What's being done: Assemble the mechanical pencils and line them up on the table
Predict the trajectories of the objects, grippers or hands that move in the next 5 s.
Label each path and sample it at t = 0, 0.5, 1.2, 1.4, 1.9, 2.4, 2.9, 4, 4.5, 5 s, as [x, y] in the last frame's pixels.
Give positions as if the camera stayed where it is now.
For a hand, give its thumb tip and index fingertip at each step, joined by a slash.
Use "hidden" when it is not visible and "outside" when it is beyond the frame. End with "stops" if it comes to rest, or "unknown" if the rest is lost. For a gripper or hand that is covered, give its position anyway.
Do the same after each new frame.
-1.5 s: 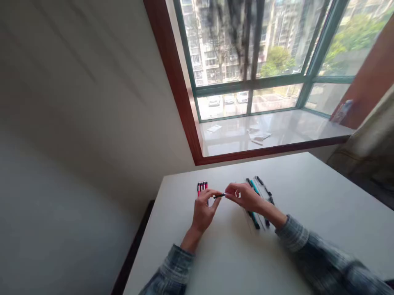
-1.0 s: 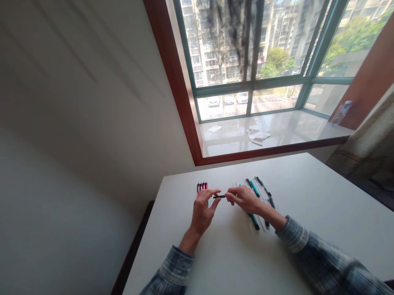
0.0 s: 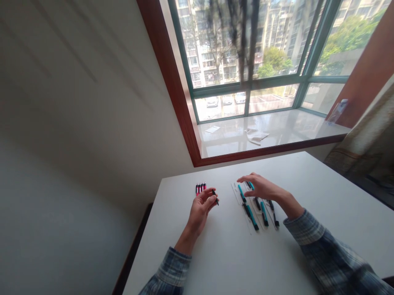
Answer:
teal pencil barrel: [241, 193] [242, 193] [239, 187] [226, 194] [220, 199] [218, 200] [218, 197] [220, 201] [219, 200] [219, 197]
thin refill tube: [235, 193] [235, 193] [235, 193] [235, 193] [235, 193] [235, 193] [236, 187] [231, 190] [234, 192] [226, 189]
left hand: [216, 196]/[215, 190] [217, 196]/[216, 191] [216, 195]/[216, 191] [217, 193]/[217, 189] [219, 194]/[219, 188] [217, 195]/[216, 190] [218, 194]/[216, 190] [223, 199]/[222, 193] [223, 197]/[221, 193] [222, 194]/[220, 190]
right hand: [245, 195]/[237, 182] [247, 203]/[235, 183] [241, 197]/[233, 178] [233, 206]/[221, 181] [225, 212]/[214, 183] [241, 177]/[239, 179] [235, 188]/[238, 190] [225, 188]/[224, 188] [230, 187]/[229, 188] [232, 196]/[231, 197]

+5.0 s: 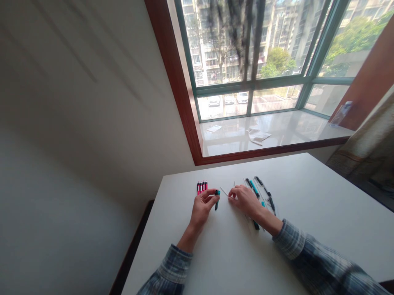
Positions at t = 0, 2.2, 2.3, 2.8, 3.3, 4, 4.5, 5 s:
thin refill tube: [225, 193] [218, 190] [218, 189] [217, 190] [223, 191] stops
left hand: [221, 196]/[219, 191] [219, 199]/[217, 195] [219, 199]/[216, 194] [218, 199]/[216, 194] [222, 202]/[220, 197] [224, 203]/[222, 199] [224, 203]/[222, 199] [224, 202]/[222, 195]
right hand: [231, 197]/[230, 198] [236, 185]/[234, 187] [236, 183]/[234, 183] [235, 184]/[234, 188] [234, 179]/[233, 178] [229, 186]/[227, 185] [227, 188]/[226, 187] [221, 201]/[220, 198]

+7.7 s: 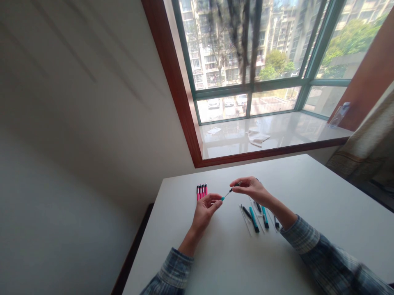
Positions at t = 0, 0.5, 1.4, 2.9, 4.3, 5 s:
black pencil grip section: [234, 188] [229, 193] [229, 195] [229, 198] [234, 187] [227, 203]
teal pencil barrel: [221, 200] [222, 200] [221, 201] [218, 203] [220, 188] [215, 199]
left hand: [223, 201]/[223, 199] [225, 201]/[223, 199] [225, 202]/[223, 201] [223, 202]/[221, 200] [203, 190]/[214, 187] [202, 192]/[207, 194]
right hand: [233, 190]/[230, 187] [229, 196]/[227, 193] [231, 198]/[228, 193] [230, 195]/[235, 200] [233, 185]/[235, 194] [224, 205]/[227, 207]

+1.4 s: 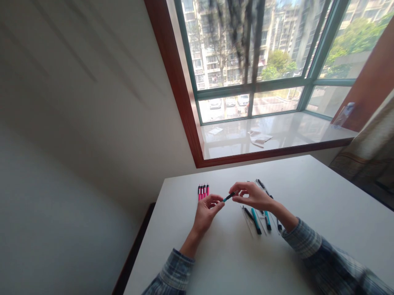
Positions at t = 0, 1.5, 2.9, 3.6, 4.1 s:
black pencil grip section: [230, 196] [230, 199] [235, 188] [228, 203] [225, 203]
teal pencil barrel: [222, 202] [219, 204] [221, 189] [216, 199] [214, 198]
left hand: [226, 203]/[224, 201] [224, 203]/[222, 201] [204, 191]/[215, 187] [203, 193]/[208, 194] [199, 190]/[205, 190]
right hand: [232, 199]/[229, 194] [231, 195]/[236, 201] [234, 186]/[236, 195] [225, 206]/[228, 208] [227, 206]/[224, 205]

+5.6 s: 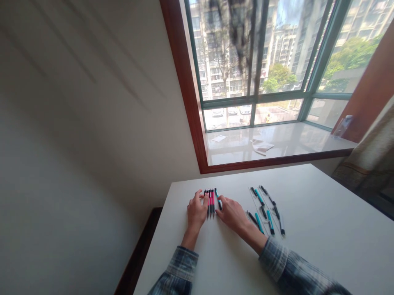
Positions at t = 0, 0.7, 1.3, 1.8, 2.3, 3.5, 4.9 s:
black pencil grip section: [252, 217] [252, 217] [252, 217] [252, 217] [253, 215] [251, 205] [236, 194]
left hand: [206, 195]/[203, 191] [207, 195]/[204, 191] [207, 195]/[204, 191] [222, 199]/[224, 197] [251, 213]/[248, 205] [251, 205]/[250, 202] [239, 193]/[239, 191]
right hand: [219, 208]/[219, 201] [216, 210]/[215, 206] [220, 204]/[219, 202] [247, 209]/[247, 207] [249, 189]/[249, 191] [253, 184]/[253, 186] [254, 187]/[253, 187]

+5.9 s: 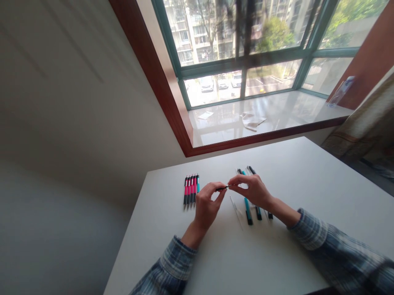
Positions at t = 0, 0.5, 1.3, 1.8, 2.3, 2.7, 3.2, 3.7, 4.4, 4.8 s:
black pencil grip section: [222, 188] [223, 189] [223, 194] [222, 193] [223, 192] [223, 193] [222, 192] [219, 191] [215, 196] [211, 193]
teal pencil barrel: [248, 211] [248, 211] [248, 211] [248, 211] [248, 211] [248, 211] [248, 211] [248, 211] [234, 195] [219, 197]
small silver pencil tip: [228, 186] [230, 189] [230, 191] [229, 190] [231, 191] [231, 190] [230, 190] [222, 188] [214, 188] [209, 185]
left hand: [226, 190]/[227, 188] [228, 191]/[229, 190] [230, 194]/[230, 194] [229, 193]/[228, 192] [230, 193]/[229, 192] [230, 193]/[229, 192] [228, 193]/[229, 192] [224, 195]/[223, 191] [219, 195]/[217, 190] [215, 193]/[212, 188]
right hand: [231, 187]/[229, 186] [230, 187]/[231, 191] [230, 187]/[237, 196] [230, 190]/[231, 192] [231, 187]/[235, 195] [231, 188]/[236, 195] [231, 190]/[233, 193] [242, 209]/[234, 181] [236, 218]/[224, 182] [224, 215]/[213, 184]

